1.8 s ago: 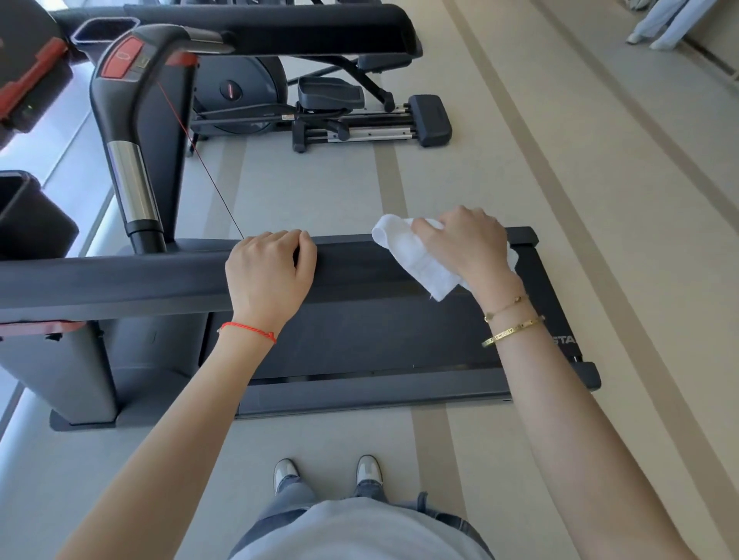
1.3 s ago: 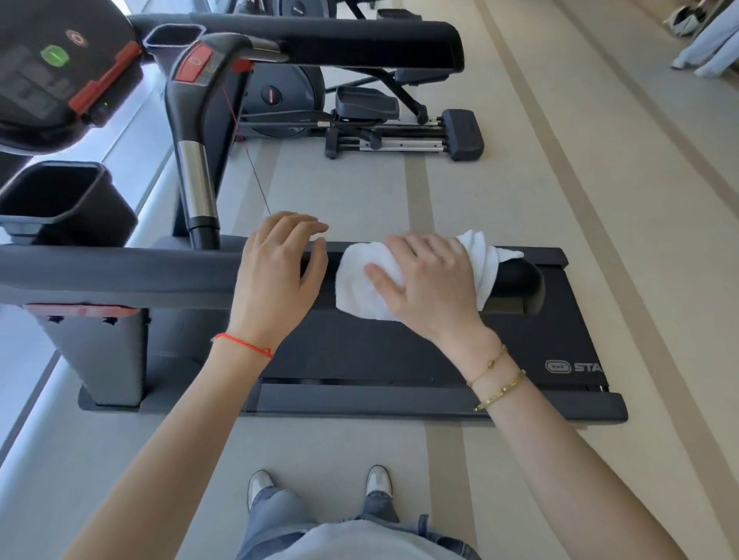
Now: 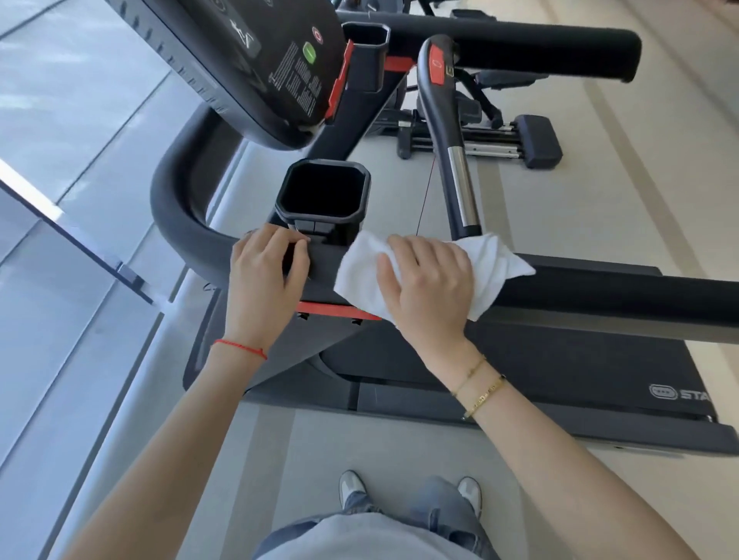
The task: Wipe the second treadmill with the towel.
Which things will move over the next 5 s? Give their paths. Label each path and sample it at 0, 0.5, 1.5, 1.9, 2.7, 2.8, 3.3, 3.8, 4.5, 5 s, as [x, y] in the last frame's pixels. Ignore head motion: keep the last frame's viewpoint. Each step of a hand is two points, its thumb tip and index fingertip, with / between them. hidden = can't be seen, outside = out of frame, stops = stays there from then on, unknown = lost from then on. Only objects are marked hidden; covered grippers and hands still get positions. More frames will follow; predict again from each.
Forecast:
white towel: [425, 275] [430, 277] [633, 288] [734, 305] outside outside outside [605, 294] [373, 265] [360, 259]
left hand: [294, 241]/[301, 247] [286, 241]/[303, 243] [557, 260]/[551, 271] [626, 269]/[606, 287] [689, 268]/[651, 298] [691, 269]/[651, 296] [675, 272]/[659, 278] [514, 279]/[512, 265] [279, 238]/[297, 232] [276, 215]/[281, 218]
right hand: [392, 246]/[401, 244] [393, 252]/[413, 244] [624, 248]/[641, 287] [716, 282]/[702, 281] outside outside [724, 263]/outside [578, 278]/[576, 271] [329, 242]/[347, 239] [333, 231]/[347, 233]

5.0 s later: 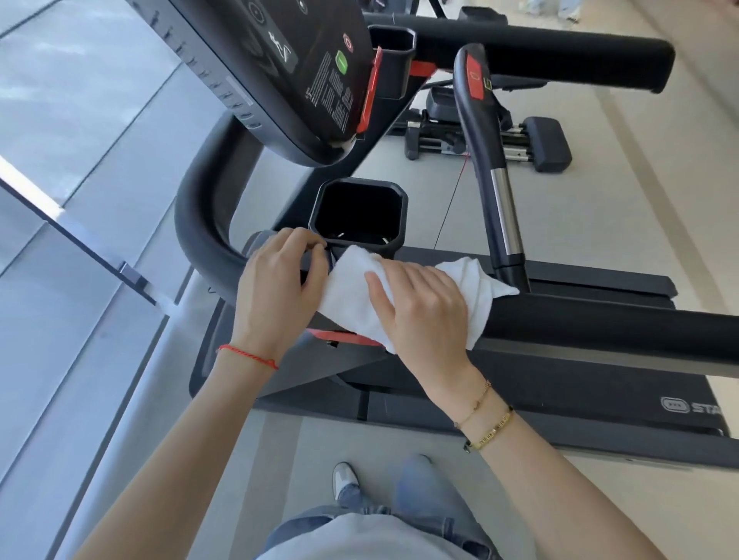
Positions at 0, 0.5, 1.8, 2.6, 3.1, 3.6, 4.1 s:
white towel: [404, 296] [428, 177] [354, 205] [394, 219] [396, 227] [397, 218] [368, 219]
left hand: [314, 246]/[318, 249] [310, 187]/[316, 175] [322, 215]/[320, 188] [325, 213]/[318, 181] [325, 214]/[319, 182] [319, 209]/[318, 181] [297, 217]/[310, 192]
right hand: [378, 267]/[389, 266] [439, 133]/[457, 176] [334, 182]/[343, 175] [384, 194]/[393, 188] [391, 201]/[401, 196] [395, 193]/[400, 165] [336, 224]/[350, 230]

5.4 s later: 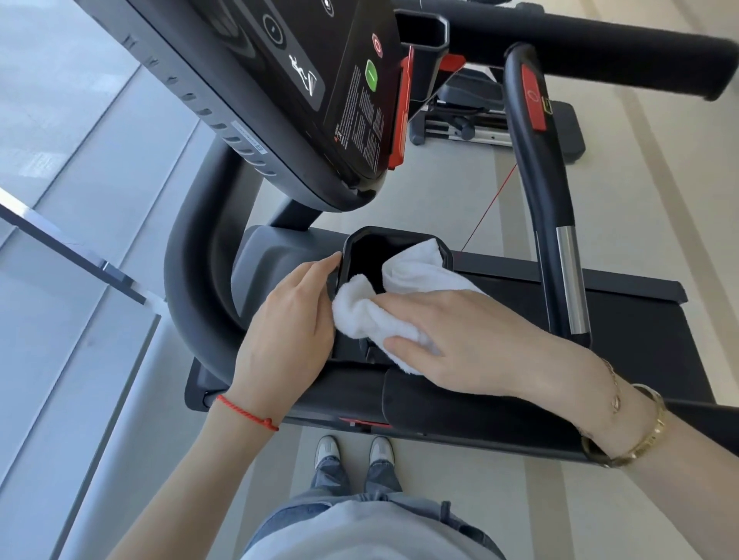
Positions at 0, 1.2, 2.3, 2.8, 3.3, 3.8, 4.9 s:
white towel: [402, 300] [410, 310] [416, 249] [432, 282] [433, 291] [408, 262] [428, 289]
left hand: [321, 291]/[339, 254] [332, 281]/[340, 251] [348, 263]/[353, 224] [348, 261]/[352, 227] [347, 264]/[351, 227] [345, 280]/[338, 249] [348, 282]/[340, 248]
right hand: [389, 337]/[398, 341] [381, 297]/[396, 306] [404, 236]/[409, 234] [415, 277]/[429, 267] [413, 281]/[413, 303] [393, 232]/[387, 224] [430, 273]/[448, 243]

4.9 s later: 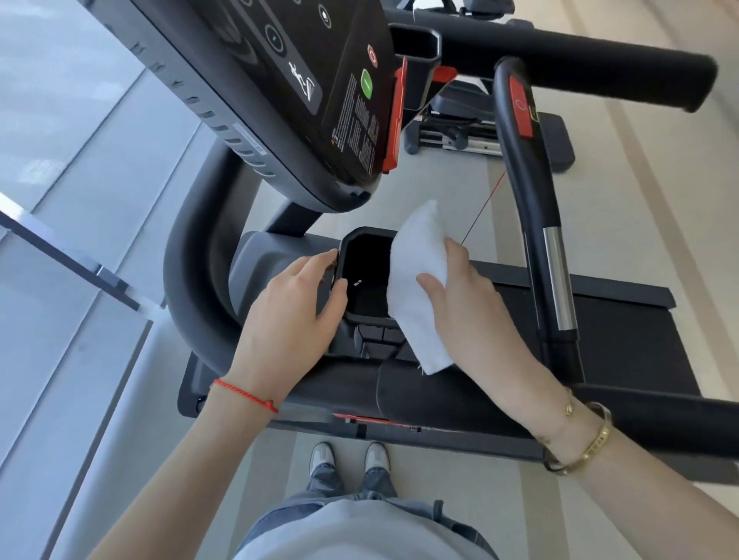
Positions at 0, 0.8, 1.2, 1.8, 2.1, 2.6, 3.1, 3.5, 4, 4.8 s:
white towel: [420, 286] [388, 288] [389, 306] [381, 307] [377, 297] [372, 316] [423, 299] [420, 262] [450, 276] [425, 274]
left hand: [343, 279]/[335, 247] [329, 273]/[334, 245] [333, 278]/[337, 243] [311, 286]/[340, 246] [308, 286]/[331, 241] [311, 283]/[333, 247] [330, 272]/[339, 240] [346, 274]/[349, 236] stops
right hand: [423, 271]/[440, 242] [363, 279]/[369, 283] [377, 306]/[382, 317] [353, 288]/[357, 301] [406, 354]/[410, 314] [352, 306]/[359, 290] [426, 357]/[412, 277] [407, 255]/[424, 221] [477, 286]/[469, 257] [414, 273]/[449, 250]

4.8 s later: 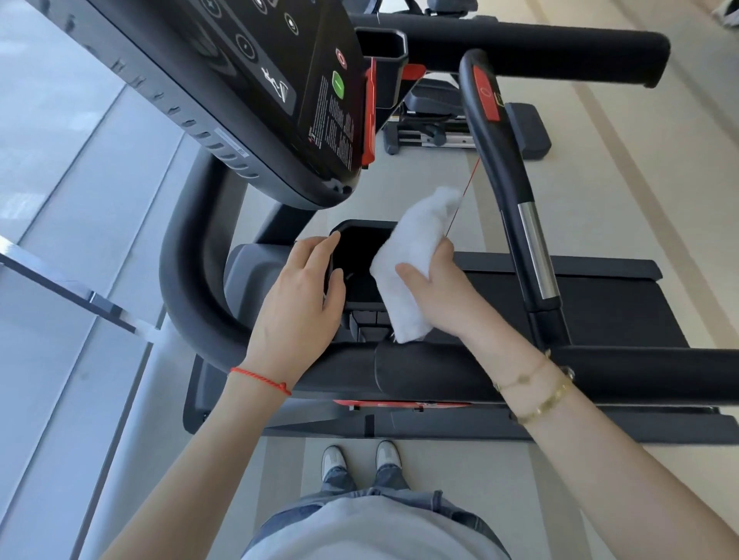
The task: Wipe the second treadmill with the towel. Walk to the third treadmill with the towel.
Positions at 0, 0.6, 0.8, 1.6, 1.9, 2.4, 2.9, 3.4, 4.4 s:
white towel: [412, 261] [436, 258] [422, 306] [529, 362] [654, 373] [718, 374] outside outside outside
left hand: [335, 271]/[336, 232] [328, 285]/[334, 250] [315, 302]/[327, 275] [364, 339]/[374, 314] [495, 356]/[494, 338] [595, 351]/[587, 352] [690, 356]/[679, 347] outside outside
right hand: [401, 260]/[434, 236] [432, 248]/[433, 245] [414, 316]/[399, 291] [499, 376]/[498, 336] [628, 375]/[618, 339] [692, 375]/[682, 346] outside outside outside

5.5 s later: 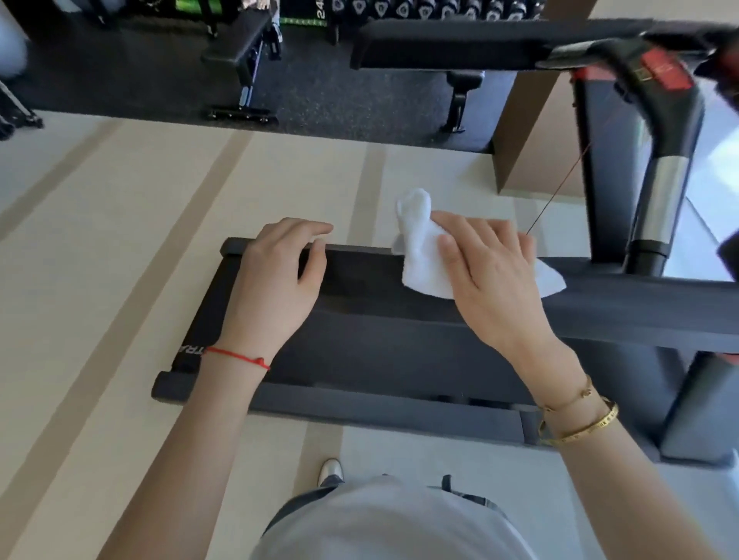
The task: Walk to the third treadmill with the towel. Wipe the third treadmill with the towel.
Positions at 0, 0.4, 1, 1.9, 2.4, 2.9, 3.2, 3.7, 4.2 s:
white towel: [456, 254] [384, 267] [369, 269] [349, 266] [544, 274] [637, 292] outside outside outside
left hand: [313, 241]/[327, 230] [297, 251]/[316, 250] [290, 250]/[307, 260] [286, 254]/[285, 270] [407, 249]/[416, 253] [547, 257]/[540, 274] [633, 269]/[621, 278] [717, 279]/[700, 285] [695, 278]/[684, 279]
right hand: [451, 234]/[432, 217] [343, 260]/[360, 249] [336, 259]/[349, 249] [312, 258]/[336, 249] [533, 255]/[531, 265] [612, 288]/[610, 271] outside outside outside

